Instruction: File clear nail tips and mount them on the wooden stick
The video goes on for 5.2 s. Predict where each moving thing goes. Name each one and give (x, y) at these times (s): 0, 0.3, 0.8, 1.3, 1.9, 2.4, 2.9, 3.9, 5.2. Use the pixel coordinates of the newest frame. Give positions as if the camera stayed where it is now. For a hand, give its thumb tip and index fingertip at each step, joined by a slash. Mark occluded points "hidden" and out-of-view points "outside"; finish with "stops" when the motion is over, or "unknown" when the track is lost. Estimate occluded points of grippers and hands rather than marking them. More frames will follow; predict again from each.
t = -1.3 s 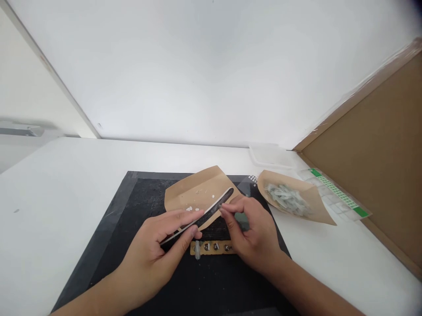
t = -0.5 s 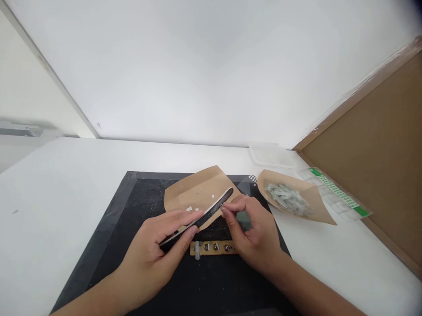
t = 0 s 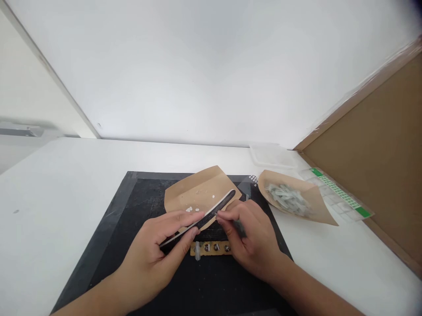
black curved nail file: (201, 223) (200, 224) (199, 224) (199, 224) (200, 223) (200, 225) (201, 225) (196, 242) (195, 228)
clear nail tip: (216, 213) (223, 208) (217, 212) (217, 212) (220, 207) (220, 209) (225, 204) (213, 215) (201, 226)
left hand: (194, 230)/(207, 214) (195, 230)/(208, 215) (194, 230)/(208, 216) (194, 230)/(207, 215) (194, 229)/(207, 214) (195, 231)/(209, 216) (199, 234)/(202, 205) (199, 248)/(208, 219) (197, 230)/(186, 263)
right hand: (226, 214)/(224, 218) (228, 213)/(228, 216) (224, 214)/(224, 218) (223, 213)/(224, 219) (226, 211)/(225, 216) (226, 213)/(224, 212) (229, 210)/(229, 210) (219, 217)/(218, 220) (210, 224)/(213, 241)

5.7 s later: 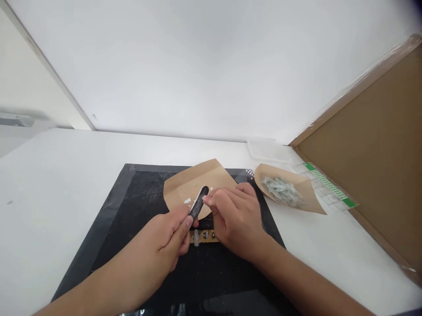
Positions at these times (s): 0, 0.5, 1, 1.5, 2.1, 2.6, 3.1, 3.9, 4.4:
clear nail tip: (204, 199) (197, 204) (195, 206) (194, 207) (198, 199) stops

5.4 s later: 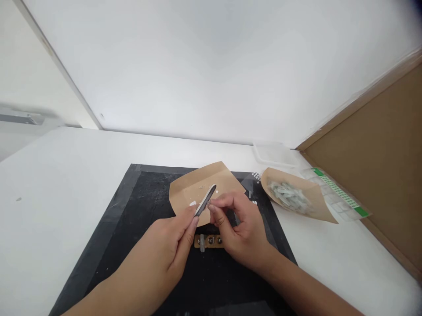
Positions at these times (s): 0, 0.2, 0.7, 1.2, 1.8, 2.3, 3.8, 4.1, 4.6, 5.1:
black curved nail file: (196, 214) (197, 215) (191, 209) (192, 214) (196, 214) (197, 212) (196, 214) (197, 215) (195, 213) (147, 177)
clear nail tip: (209, 204) (209, 203) (216, 199) (210, 202) (212, 200) (210, 200) (207, 203) (205, 208) (203, 207) (218, 202)
left hand: (198, 220)/(192, 242) (199, 220)/(200, 236) (196, 213)/(207, 193) (198, 216)/(209, 203) (197, 218)/(209, 224) (196, 219)/(207, 227) (197, 218)/(203, 236) (196, 219)/(203, 236) (196, 219)/(203, 232) (153, 181)/(151, 164)
right hand: (213, 207)/(212, 211) (212, 207)/(213, 206) (215, 202)/(218, 202) (214, 207)/(212, 204) (215, 205)/(215, 213) (214, 206)/(214, 217) (215, 200)/(217, 211) (215, 201)/(216, 212) (213, 203)/(213, 213) (220, 203)/(227, 208)

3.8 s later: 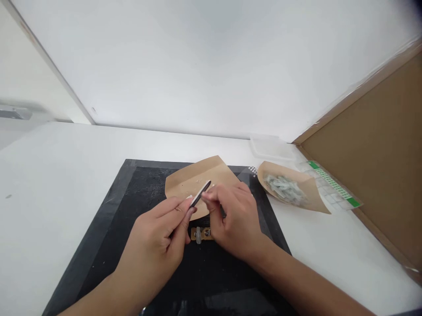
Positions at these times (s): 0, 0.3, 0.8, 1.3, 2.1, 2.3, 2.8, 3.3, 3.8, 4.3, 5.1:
black curved nail file: (191, 206) (192, 207) (190, 206) (141, 171) (142, 189) (142, 193) stops
clear nail tip: (202, 196) (201, 200) (199, 199) (213, 194) (219, 202) (222, 205) (228, 199) (216, 215) (209, 230) (207, 227) (222, 230)
wooden stick with metal stands: (210, 233) (210, 233) (210, 233) (210, 233) (210, 233) (210, 233) (210, 233) (210, 233) (217, 223) (219, 223) (220, 227)
left hand: (192, 210)/(199, 227) (192, 211)/(198, 228) (192, 211)/(199, 223) (148, 175)/(145, 158) (170, 192)/(174, 187) (186, 220)/(188, 219) (174, 201)/(179, 204) (182, 217)/(198, 224) (191, 228)/(206, 236) (200, 233)/(209, 237) (203, 241)/(201, 248)
right hand: (211, 192)/(212, 204) (211, 194)/(212, 204) (209, 195)/(209, 206) (216, 195)/(222, 200) (223, 207)/(231, 214) (225, 210)/(235, 220) (228, 206)/(238, 212) (212, 220)/(223, 220) (201, 243)/(223, 235) (197, 256)/(206, 224) (220, 253)/(226, 229)

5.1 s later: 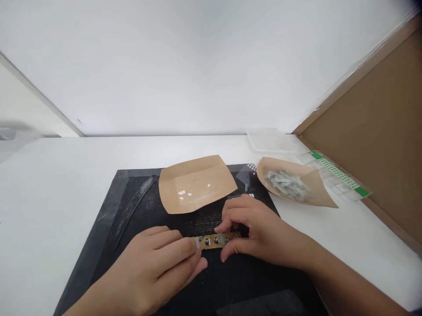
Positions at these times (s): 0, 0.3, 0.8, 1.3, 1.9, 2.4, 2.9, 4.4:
left hand: (200, 256)/(198, 263) (199, 261)/(212, 256) (213, 258)/(223, 253) (213, 255)/(223, 247) (214, 251)/(221, 251) (215, 249)/(222, 247) (217, 244)/(222, 245) (220, 248)/(226, 242)
right hand: (220, 267)/(225, 238) (216, 265)/(223, 238) (215, 256)/(222, 239) (216, 265)/(222, 239) (237, 270)/(231, 228) (236, 263)/(229, 231) (227, 261)/(223, 235) (225, 244)/(223, 240)

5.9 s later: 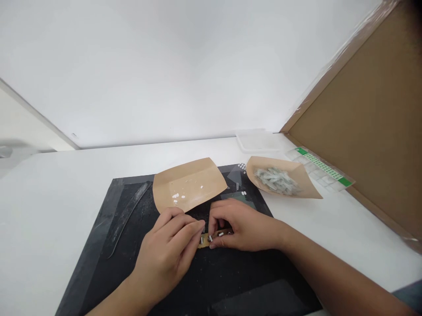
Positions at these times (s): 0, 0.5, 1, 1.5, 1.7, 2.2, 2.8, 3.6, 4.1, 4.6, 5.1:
wooden stick with metal stands: (210, 239) (210, 237) (210, 232) (209, 231) (210, 231) (209, 232) (207, 234) (198, 238) (198, 238) hidden hidden
small metal nail stand: (201, 240) (201, 239) (202, 235) (202, 235) (202, 235) (203, 235) (198, 236) (198, 233) (197, 230) stops
left hand: (198, 229)/(205, 226) (202, 242)/(203, 232) (197, 243)/(196, 237) (197, 244)/(195, 241) (196, 244)/(196, 242) (195, 238)/(190, 238) (195, 228)/(198, 230) (193, 232)/(203, 227) (192, 233)/(200, 222) (191, 237)/(202, 229) (190, 237)/(198, 243)
right hand: (211, 250)/(214, 238) (213, 242)/(212, 238) (214, 234)/(213, 233) (214, 234)/(214, 233) (214, 234)/(214, 233) (215, 240)/(214, 231) (195, 246)/(197, 229) (201, 246)/(199, 235) (200, 244)/(202, 243) (196, 242)/(205, 248) (197, 242)/(206, 250)

